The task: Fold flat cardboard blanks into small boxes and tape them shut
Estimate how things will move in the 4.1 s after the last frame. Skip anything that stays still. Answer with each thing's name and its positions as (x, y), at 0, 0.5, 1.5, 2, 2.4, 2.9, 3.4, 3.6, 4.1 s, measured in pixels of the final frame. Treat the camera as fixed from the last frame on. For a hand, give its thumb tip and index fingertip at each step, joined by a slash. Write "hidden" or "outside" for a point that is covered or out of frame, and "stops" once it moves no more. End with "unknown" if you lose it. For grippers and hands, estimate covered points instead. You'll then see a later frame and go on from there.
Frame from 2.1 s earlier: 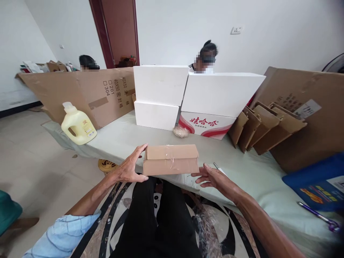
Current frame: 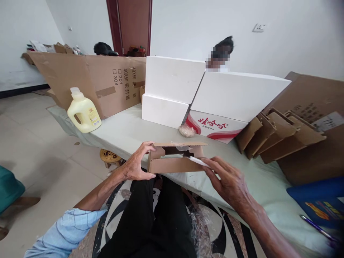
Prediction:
small brown cardboard box: (176, 158) (178, 159) (172, 160) (178, 163) (180, 165) (167, 156) (164, 153) stops
white craft knife: (199, 162) (217, 180) stops
strip of clear tape: (181, 148) (183, 151) (180, 150) (186, 150) (200, 142) (240, 161) (215, 153) (204, 134) (185, 134)
left hand: (153, 174)/(156, 151) (152, 174)/(157, 156) (152, 175)/(156, 156) (152, 176)/(156, 160) (152, 177)/(156, 162) (145, 165)/(144, 151) (147, 158)/(145, 145) stops
right hand: (206, 167)/(201, 162) (220, 171)/(219, 169) (183, 151)/(179, 153) (184, 146)/(186, 153) (205, 136)/(201, 141) (244, 154)/(241, 158) (217, 147)/(212, 151) (204, 136)/(200, 137) (186, 139)/(186, 134)

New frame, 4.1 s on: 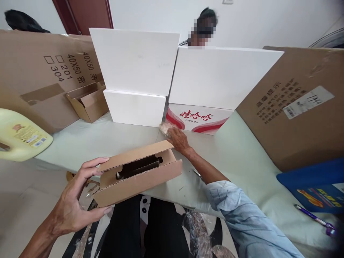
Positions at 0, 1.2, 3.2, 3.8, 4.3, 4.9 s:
small brown cardboard box: (139, 174) (140, 217) (157, 193) (159, 190) (299, 172) (256, 130)
left hand: (109, 196)/(104, 174) (94, 231)/(126, 187) (126, 169)/(97, 153) (125, 175)/(117, 155) (123, 181)/(123, 175) (126, 180)/(127, 178)
right hand: (168, 138)/(167, 132) (171, 237)/(160, 221) (188, 217)/(189, 216) (192, 226)/(205, 236) (294, 222)/(272, 223) (258, 152)/(252, 151)

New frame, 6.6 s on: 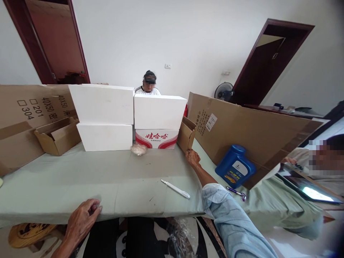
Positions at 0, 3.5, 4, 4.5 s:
small brown cardboard box: (58, 136) (106, 205) (112, 209) (123, 203)
left hand: (99, 206)/(99, 205) (57, 226)/(47, 227) (68, 241)/(68, 190) (86, 237)/(86, 213)
right hand: (184, 152)/(188, 151) (127, 214)/(133, 171) (132, 198)/(135, 169) (145, 180)/(140, 187)

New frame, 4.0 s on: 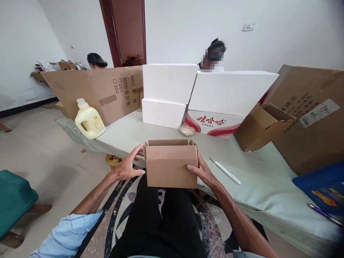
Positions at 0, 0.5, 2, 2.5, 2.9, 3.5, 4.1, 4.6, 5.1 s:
small brown cardboard box: (171, 165) (179, 165) (174, 160) (176, 159) (176, 159) (177, 161) stops
white craft knife: (226, 171) (226, 171) (221, 169) (206, 161) (189, 166) (187, 168) (190, 168) (199, 169) (227, 162)
left hand: (143, 171)/(144, 143) (151, 175)/(158, 159) (154, 175)/(153, 157) (156, 175)/(152, 159) (159, 176)/(152, 162) (159, 176)/(153, 162) (159, 177)/(153, 163) (159, 177)/(155, 164) (156, 178)/(153, 163)
right hand: (187, 164)/(189, 145) (198, 156)/(190, 161) (225, 173)/(224, 175) (210, 166)/(206, 164) (196, 171)/(187, 162) (198, 172)/(187, 164) (199, 172)/(190, 168) (206, 170)/(206, 176) (230, 170)/(228, 173)

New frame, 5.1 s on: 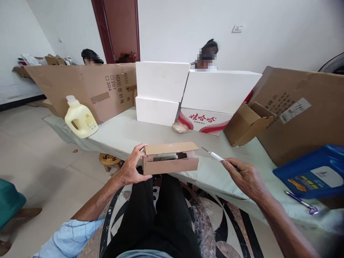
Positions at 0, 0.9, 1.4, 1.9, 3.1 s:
small brown cardboard box: (171, 158) (169, 165) (166, 169) (168, 168) (163, 161)
white craft knife: (216, 156) (222, 176) stops
left hand: (150, 174)/(147, 159) (148, 178)/(149, 166) (153, 167)/(151, 164) (164, 175)/(169, 161) (167, 166)/(170, 162)
right hand: (218, 163)/(217, 166) (186, 162)/(181, 153) (183, 162)/(176, 157) (181, 161)/(173, 156) (175, 150)/(171, 149)

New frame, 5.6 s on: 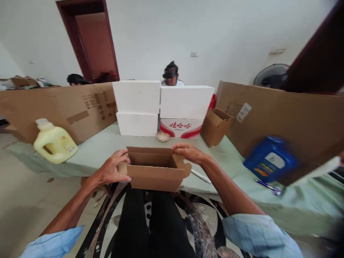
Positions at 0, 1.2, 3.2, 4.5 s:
small brown cardboard box: (155, 169) (160, 170) (234, 129) (231, 127)
left hand: (128, 175)/(127, 165) (121, 168)/(129, 155) (138, 171)/(137, 172) (139, 170)/(139, 171)
right hand: (171, 151)/(172, 151) (172, 179)/(174, 178) (225, 141)/(230, 141) (205, 161)/(206, 162)

